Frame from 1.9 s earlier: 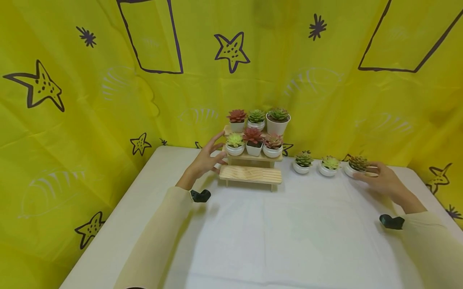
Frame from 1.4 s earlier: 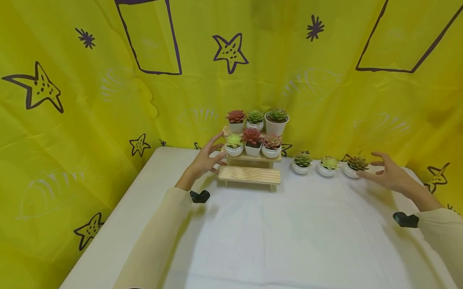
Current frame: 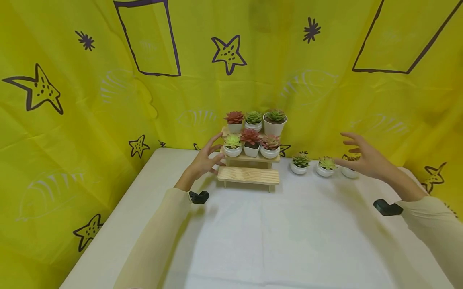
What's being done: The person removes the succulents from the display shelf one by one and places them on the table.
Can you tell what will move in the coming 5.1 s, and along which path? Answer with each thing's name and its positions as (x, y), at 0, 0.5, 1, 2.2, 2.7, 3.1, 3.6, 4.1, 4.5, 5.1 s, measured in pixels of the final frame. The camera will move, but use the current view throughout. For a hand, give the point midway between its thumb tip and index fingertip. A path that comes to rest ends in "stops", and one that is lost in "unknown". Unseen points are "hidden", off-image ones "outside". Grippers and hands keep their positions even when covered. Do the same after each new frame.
pink succulent in round white pot: (270, 148) (270, 148) (270, 148) (270, 148) (270, 147) (270, 146) (270, 147) (273, 147) (279, 149) (293, 157)
right hand: (342, 147) (324, 144) (308, 143) (278, 147) (275, 147) (275, 147) (275, 148) (277, 148) (284, 149) (297, 159)

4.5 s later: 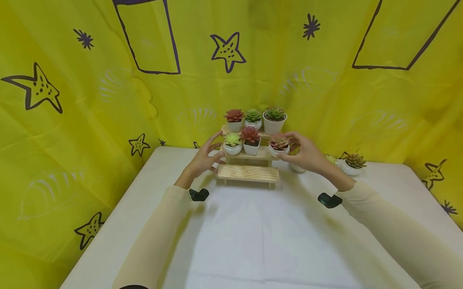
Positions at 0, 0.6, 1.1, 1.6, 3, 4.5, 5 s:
pink succulent in round white pot: (279, 147) (293, 155) (299, 164) (301, 175) (302, 183) stops
right hand: (284, 147) (297, 156) (303, 167) (305, 176) (306, 185) (307, 181) (310, 171)

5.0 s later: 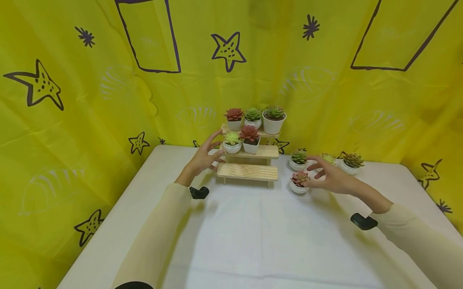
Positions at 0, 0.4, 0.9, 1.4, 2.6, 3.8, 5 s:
red succulent in square white pot: (250, 140) (250, 140) (250, 140) (250, 140) (250, 140) (250, 140) (260, 141)
right hand: (309, 170) (304, 162) (293, 155) (281, 149) (259, 144) (258, 143) (268, 144)

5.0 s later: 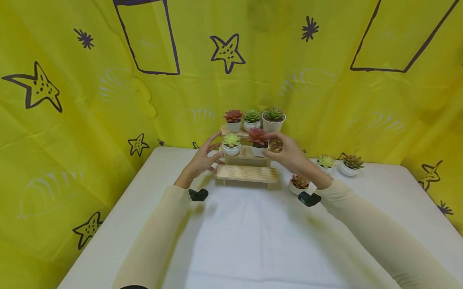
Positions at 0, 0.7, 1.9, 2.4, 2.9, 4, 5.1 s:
red succulent in square white pot: (259, 142) (282, 148) (327, 169) (328, 178) (330, 181) stops
right hand: (268, 145) (292, 153) (338, 173) (337, 181) (339, 184) (339, 184) (346, 168)

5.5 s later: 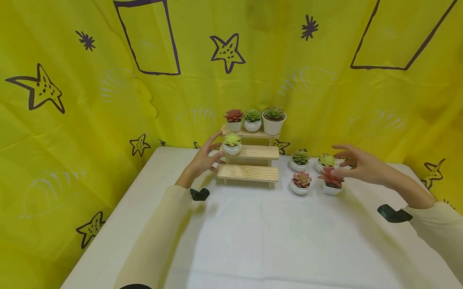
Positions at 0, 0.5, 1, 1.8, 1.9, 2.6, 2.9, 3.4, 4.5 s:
right hand: (336, 159) (314, 149) (289, 144) (254, 143) (252, 143) (239, 146) stops

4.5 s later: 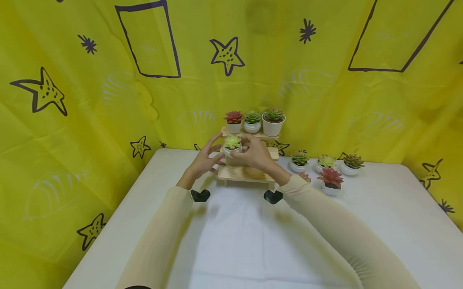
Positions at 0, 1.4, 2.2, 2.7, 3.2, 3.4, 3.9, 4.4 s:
pale green succulent in round white pot: (233, 147) (285, 149) (334, 156) (355, 165) (358, 176) (359, 179) stops
right hand: (238, 146) (291, 149) (341, 158) (363, 167) (366, 178) (367, 180) (370, 182) (371, 182)

